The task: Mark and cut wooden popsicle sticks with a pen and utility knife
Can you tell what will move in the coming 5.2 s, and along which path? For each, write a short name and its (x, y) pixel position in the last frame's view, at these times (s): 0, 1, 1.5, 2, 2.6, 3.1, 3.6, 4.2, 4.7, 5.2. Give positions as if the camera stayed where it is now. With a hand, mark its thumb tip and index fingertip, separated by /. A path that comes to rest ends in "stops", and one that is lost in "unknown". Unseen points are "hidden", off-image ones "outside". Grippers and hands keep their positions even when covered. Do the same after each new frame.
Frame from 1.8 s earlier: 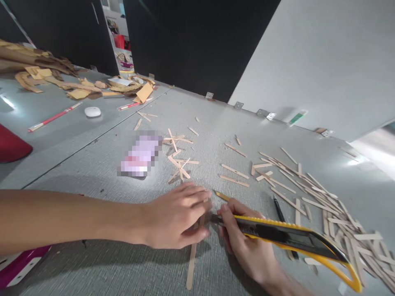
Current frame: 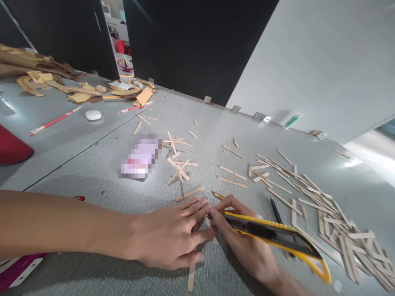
yellow and black utility knife: hidden (275, 216) (270, 221) (260, 238) (261, 239) (257, 239) (255, 223) (253, 207) (256, 220) (260, 209)
short wooden popsicle stick: (210, 228) (207, 224) (207, 220) (207, 220) (207, 220) (207, 220) (205, 218) (206, 219) (206, 219) (206, 216)
left hand: (204, 259)/(216, 228) (198, 245)/(215, 226) (198, 240)/(213, 224) (200, 240)/(214, 223) (199, 239)/(213, 223) (201, 239)/(213, 225) (197, 244)/(208, 222) (198, 245)/(202, 217) (200, 249)/(204, 216) (201, 245)/(207, 215)

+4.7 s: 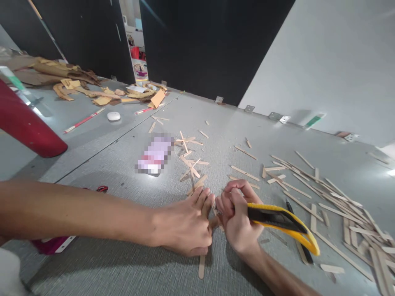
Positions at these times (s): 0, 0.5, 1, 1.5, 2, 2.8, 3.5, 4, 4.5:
yellow and black utility knife: (270, 217) (274, 207) (270, 203) (267, 205) (269, 201) (272, 214) (353, 196) (297, 236) (298, 246)
short wooden popsicle stick: (217, 215) (217, 212) (217, 212) (218, 213) (218, 211) (220, 218) (215, 220) (214, 220) (220, 226)
long wooden popsicle stick: (202, 257) (202, 257) (202, 257) (202, 257) (202, 257) (202, 257) (202, 257) (202, 257) (199, 243)
left hand: (211, 243)/(215, 213) (212, 239)/(219, 212) (213, 238)/(219, 212) (211, 238)/(214, 214) (212, 237)/(214, 213) (211, 234)/(220, 211) (213, 229)/(221, 222) (218, 255)/(209, 232) (213, 231)/(206, 229)
right hand: (232, 183)/(230, 193) (243, 179)/(238, 189) (238, 177)/(235, 188) (235, 178)/(233, 192) (235, 178)/(232, 193) (233, 184)/(231, 199) (288, 161)/(283, 182) (253, 211)/(243, 211) (239, 221)/(243, 232)

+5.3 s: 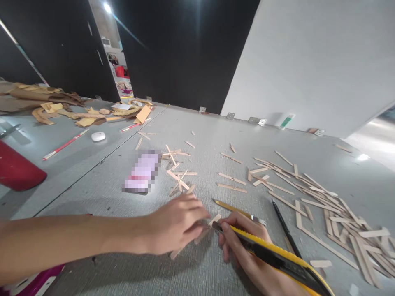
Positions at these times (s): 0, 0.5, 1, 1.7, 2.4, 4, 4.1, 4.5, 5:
yellow and black utility knife: (272, 256) (269, 243) (269, 240) (269, 237) (268, 218) (263, 228) (263, 241) (259, 217) (252, 207)
short wooden popsicle stick: (207, 229) (209, 228) (207, 230) (206, 233) (203, 221) (212, 229) stops
left hand: (205, 228)/(211, 224) (209, 249)/(223, 218) (209, 253)/(220, 221) (209, 250)/(218, 227) (206, 225)/(209, 209) (208, 260)/(218, 229) (209, 259)/(218, 227) (210, 254)/(215, 228) (206, 251)/(219, 229)

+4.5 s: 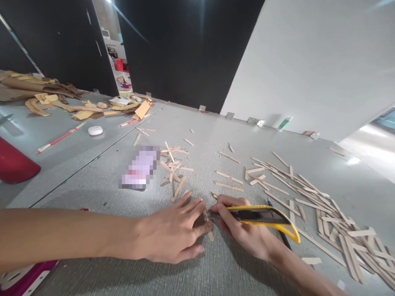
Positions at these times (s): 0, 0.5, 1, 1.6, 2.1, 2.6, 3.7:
yellow and black utility knife: (256, 216) (250, 206) (259, 232) (263, 245) (265, 209) (264, 210) (258, 206)
left hand: (206, 252)/(212, 226) (203, 249)/(216, 227) (203, 249)/(216, 228) (202, 251)/(215, 228) (197, 252)/(217, 237) (198, 248)/(215, 236) (196, 247)/(216, 234)
right hand: (223, 207)/(219, 223) (216, 207)/(216, 218) (224, 232)/(218, 224) (218, 225)/(221, 224) (213, 231)/(223, 229) (208, 225)/(216, 230) (212, 210)/(218, 218)

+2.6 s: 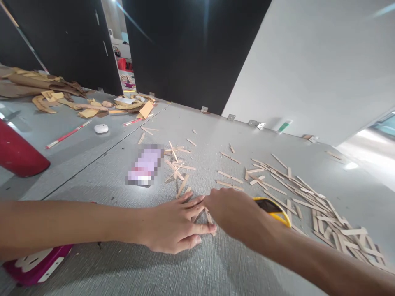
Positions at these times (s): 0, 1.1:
right hand: (209, 220)/(217, 224) (214, 206)/(219, 213)

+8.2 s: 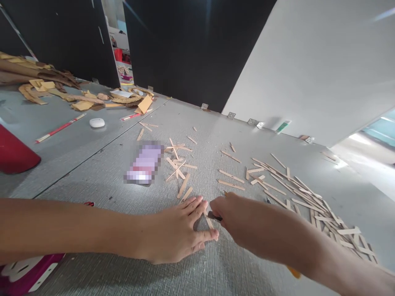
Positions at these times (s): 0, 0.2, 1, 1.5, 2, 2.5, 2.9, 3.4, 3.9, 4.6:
yellow and black utility knife: hidden (254, 230) (246, 229) (242, 223) (245, 227) (246, 230) (247, 231) (249, 217) (257, 222) (257, 222)
short wooden popsicle stick: (210, 224) (210, 223) (210, 221) (214, 208) (211, 198) (214, 207) (212, 215) (219, 205) (215, 207) (213, 216)
left hand: (203, 247)/(220, 232) (204, 246)/(220, 232) (204, 238)/(218, 229) (204, 207)/(206, 212) (211, 196)/(206, 205) (209, 212)/(205, 216) (207, 216)/(200, 221) (218, 207)/(215, 212) (223, 216)/(216, 221) (227, 227)/(218, 234)

